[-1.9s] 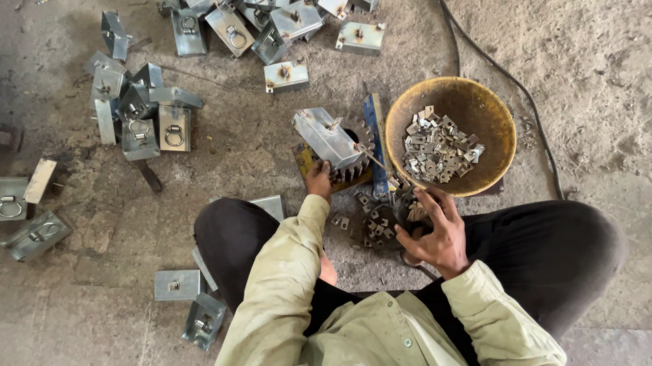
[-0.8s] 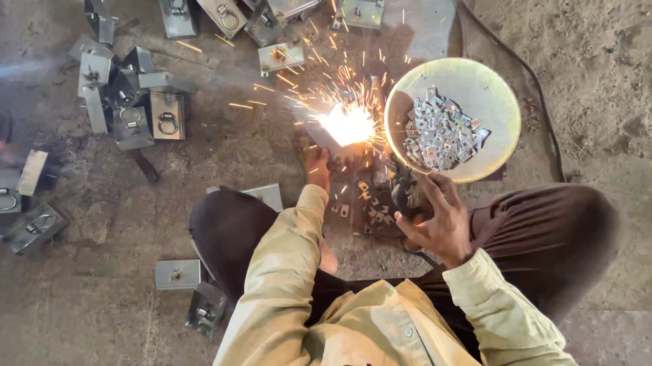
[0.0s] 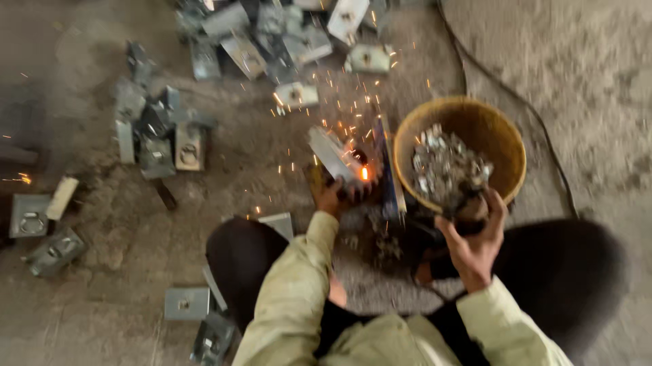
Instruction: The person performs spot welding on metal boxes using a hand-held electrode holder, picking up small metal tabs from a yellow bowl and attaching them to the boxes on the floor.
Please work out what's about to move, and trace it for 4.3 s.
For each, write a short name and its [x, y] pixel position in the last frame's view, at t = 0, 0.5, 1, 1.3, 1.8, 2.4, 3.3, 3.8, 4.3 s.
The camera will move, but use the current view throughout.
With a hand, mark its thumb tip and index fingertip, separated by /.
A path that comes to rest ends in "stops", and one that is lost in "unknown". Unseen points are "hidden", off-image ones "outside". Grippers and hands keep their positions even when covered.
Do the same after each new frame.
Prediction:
electrode holder with welding rod: [464, 206] [471, 205] [475, 196] [452, 174] [437, 179] [467, 183] [524, 186] [535, 187] [558, 179]
galvanized metal box: [335, 155] outside hidden hidden hidden hidden hidden hidden hidden
galvanized metal box: hidden hidden [255, 307] [255, 307] [249, 286] [191, 153] [377, 139] [361, 142] [356, 144]
left hand: [340, 178]/[331, 169] outside [245, 298]/[227, 296] [260, 355]/[246, 357] [279, 294]/[276, 294] [219, 170]/[212, 170] [363, 156]/[354, 110] [345, 162]/[339, 119] [455, 158]/[462, 134]
right hand: [440, 219]/[488, 190] [447, 226]/[488, 197] [458, 221]/[467, 201] [450, 180]/[455, 174] [426, 188]/[452, 159] [455, 195]/[486, 166] [514, 196]/[547, 171] [526, 197]/[558, 173] [548, 184]/[579, 172]

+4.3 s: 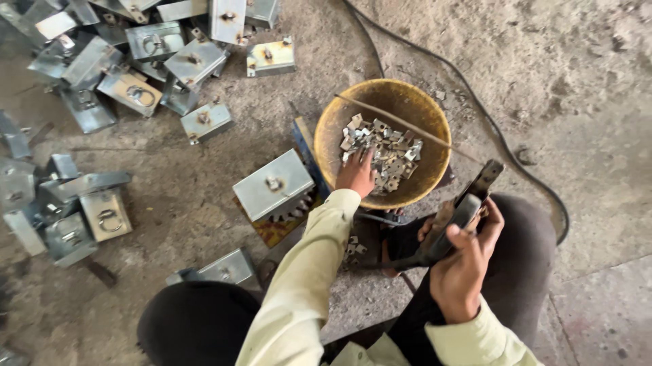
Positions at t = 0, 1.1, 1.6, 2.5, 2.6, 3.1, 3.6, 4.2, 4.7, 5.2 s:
electrode holder with welding rod: [461, 213] [460, 215] [459, 210] [333, 268] [325, 273] [315, 290] [302, 304] [296, 311] [304, 300] [309, 291]
small metal tab: hidden [342, 189] [312, 203] [258, 227] [253, 228] [253, 228] [251, 230] [253, 230] hidden hidden
left hand: [375, 173]/[372, 146] [336, 191]/[343, 183] [362, 176]/[359, 170] [258, 229]/[256, 231] [253, 230]/[254, 231] [250, 232]/[251, 229] [249, 235]/[249, 232] [250, 234]/[252, 233] [256, 231]/[258, 230] [257, 229]/[258, 229]
right hand: [453, 229]/[480, 195] [446, 236]/[476, 196] [445, 231]/[475, 191] [317, 293]/[344, 243] [315, 298]/[339, 248] [311, 313]/[321, 269] [302, 326]/[293, 344] [295, 331]/[282, 349] [299, 325]/[303, 274] [304, 322]/[311, 271]

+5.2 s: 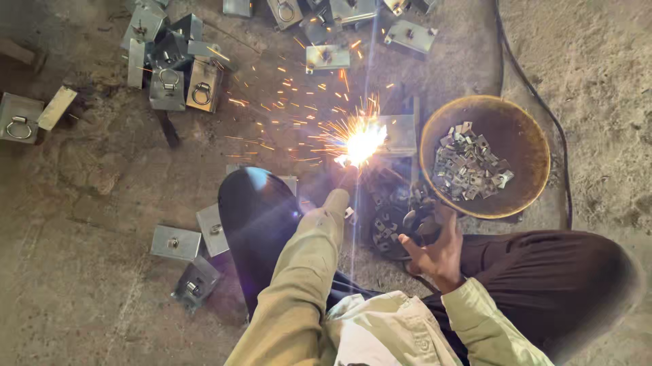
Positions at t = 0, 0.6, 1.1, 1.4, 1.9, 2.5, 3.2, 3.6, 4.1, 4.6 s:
electrode holder with welding rod: [421, 218] [448, 212] [474, 210] [485, 207] [494, 202] [444, 220] [442, 215] [440, 213] [444, 211] [482, 200]
galvanized metal box: [382, 135] [382, 135] [382, 135] [372, 140] [387, 152] [358, 132] [362, 127] [358, 126] [360, 128] [370, 130]
small metal tab: hidden [357, 159] [357, 159] [352, 161] [407, 183] [392, 146] hidden hidden hidden [409, 113]
left hand: [351, 163]/[349, 164] [352, 160]/[350, 162] [319, 141]/[318, 144] [340, 121]/[334, 122] [364, 172]/[365, 172] [352, 159]/[353, 156] [359, 178]/[356, 161] [355, 155]/[353, 156] [357, 158]/[358, 157] [388, 150]/[385, 147]
right hand: [404, 239]/[430, 203] [427, 228]/[475, 203] [451, 219]/[505, 199] [461, 219]/[511, 200] [469, 214]/[518, 197] [427, 237]/[459, 199] [425, 232]/[451, 197] [425, 232]/[451, 196] [428, 227]/[461, 192] [458, 216]/[508, 195]

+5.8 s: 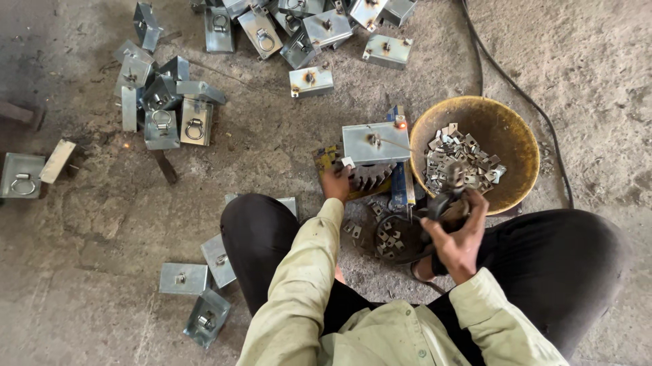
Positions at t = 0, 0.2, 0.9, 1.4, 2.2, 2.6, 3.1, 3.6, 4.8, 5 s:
electrode holder with welding rod: [443, 201] [423, 217] [413, 217] [412, 216] [423, 213] [413, 216] [410, 219] [461, 205] [450, 204] [432, 208]
galvanized metal box: [375, 143] [375, 143] [375, 143] [375, 143] [375, 143] [375, 143] [375, 143] [377, 146] [343, 143] [342, 142]
small metal tab: [400, 121] [400, 121] [400, 121] [400, 121] [400, 121] [400, 121] [403, 120] [405, 118] [322, 123] [319, 123]
small metal tab: [347, 163] [346, 162] [352, 164] [352, 163] hidden hidden hidden [357, 166] [374, 148] [375, 148]
left hand: [350, 165]/[347, 164] [346, 169]/[344, 172] [349, 167]/[346, 168] [349, 166]/[345, 167] [346, 170]/[335, 159] [349, 168]/[334, 166] [349, 168]/[343, 164] [338, 149]/[328, 148] [339, 164]/[337, 158] [339, 167]/[335, 160]
right hand: [427, 221]/[467, 191] [403, 229]/[441, 193] [398, 237]/[396, 236] [398, 238]/[396, 233] [405, 227]/[423, 196] [396, 234]/[419, 197] [396, 234]/[412, 200] [443, 215]/[480, 186] [427, 219]/[473, 183] [416, 227]/[443, 188]

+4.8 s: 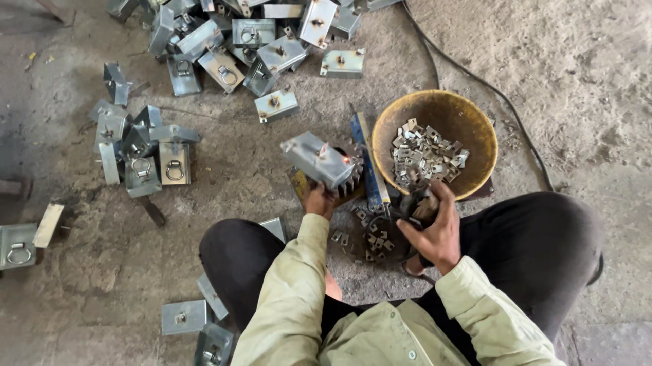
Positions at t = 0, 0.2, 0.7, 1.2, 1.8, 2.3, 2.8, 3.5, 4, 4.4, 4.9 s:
electrode holder with welding rod: [419, 204] [403, 211] [397, 213] [396, 209] [399, 207] [420, 197] [435, 193] [414, 204] [424, 183] [411, 178] [429, 195]
galvanized metal box: [319, 160] [319, 159] [319, 158] [321, 154] [320, 154] [324, 162] [285, 79] hidden hidden hidden hidden
galvanized metal box: hidden hidden hidden hidden hidden hidden hidden hidden outside outside [148, 276]
small metal tab: [350, 160] [352, 159] hidden hidden hidden [358, 167] [314, 122] hidden hidden hidden hidden
left hand: [319, 180]/[316, 174] [320, 183]/[316, 176] [326, 182]/[322, 176] [327, 179]/[324, 175] [325, 183]/[328, 183] [326, 187]/[322, 182] [285, 117]/[293, 111] [224, 315]/[200, 323] [266, 355]/outside outside [183, 269]/[183, 284]
right hand: [401, 222]/[436, 181] [392, 232]/[409, 190] [387, 229]/[398, 190] [389, 229]/[396, 186] [389, 227]/[401, 183] [404, 213]/[438, 178] [420, 208]/[454, 175] [398, 220]/[423, 184] [420, 181]/[418, 178] [402, 195]/[417, 172] [413, 213]/[441, 181]

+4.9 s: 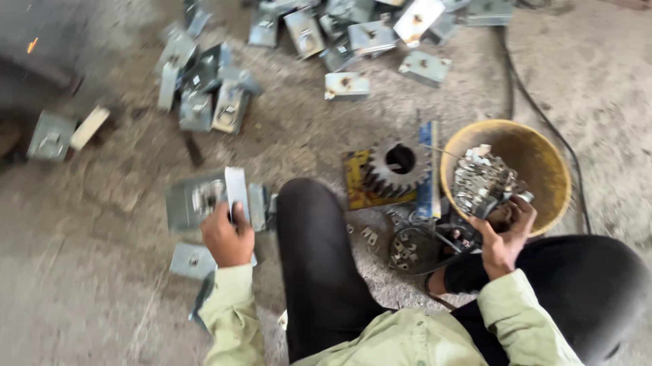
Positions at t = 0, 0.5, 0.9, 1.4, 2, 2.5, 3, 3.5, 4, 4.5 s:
electrode holder with welding rod: [496, 208] [525, 198] [554, 196] [617, 206] [593, 204] [522, 203] [471, 199] [471, 202] [461, 209] [461, 212]
galvanized metal box: [207, 200] [386, 147] [396, 147] stops
small metal tab: hidden hidden hidden hidden [460, 169] [388, 182] [371, 171] stops
left hand: [240, 204]/[235, 218] [353, 149]/[362, 140] [370, 145]/[364, 142] [466, 179]/[471, 170] [464, 172]/[464, 167] [385, 190]/[382, 184] [372, 176]/[366, 177] stops
right hand: [474, 220]/[512, 198] [506, 209]/[550, 193] [535, 210]/[576, 195] [596, 210]/[639, 204] [575, 209]/[612, 202] [503, 210]/[539, 196] [453, 212]/[490, 192] [461, 210]/[490, 191] [441, 217]/[470, 192] [445, 223]/[481, 196]

